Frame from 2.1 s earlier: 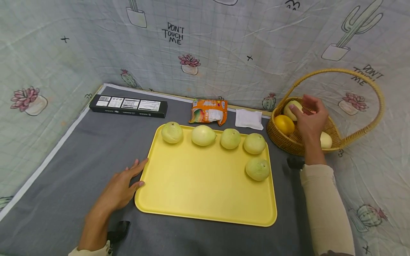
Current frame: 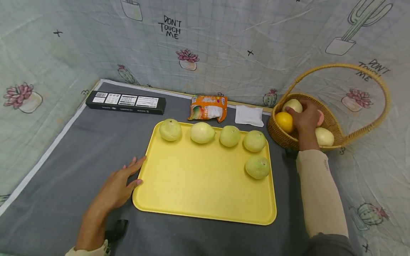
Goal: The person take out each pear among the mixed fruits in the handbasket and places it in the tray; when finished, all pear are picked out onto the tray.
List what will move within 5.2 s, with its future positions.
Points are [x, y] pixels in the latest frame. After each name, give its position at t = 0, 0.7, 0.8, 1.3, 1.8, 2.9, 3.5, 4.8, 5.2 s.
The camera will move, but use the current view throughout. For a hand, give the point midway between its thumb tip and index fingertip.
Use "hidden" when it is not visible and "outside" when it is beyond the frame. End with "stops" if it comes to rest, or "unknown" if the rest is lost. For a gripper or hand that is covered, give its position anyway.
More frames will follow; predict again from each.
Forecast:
pale green pear: [293, 107] [303, 99] [304, 98] [300, 99] [279, 109] [236, 156] [233, 162] stops
right hand: [294, 103] [306, 93] [307, 92] [304, 94] [280, 106] [233, 157] [230, 163] [297, 127] [313, 125]

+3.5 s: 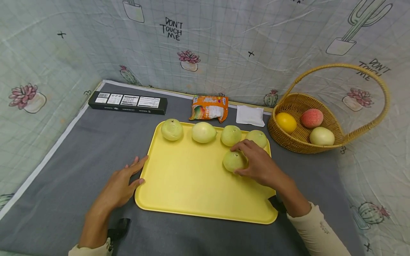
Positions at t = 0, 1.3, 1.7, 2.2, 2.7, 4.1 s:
pale green pear: [322, 137] [322, 137] [322, 137] [314, 134] [310, 127] hidden
right hand: [231, 163] [298, 127] [314, 125] [312, 129] [311, 118] unknown

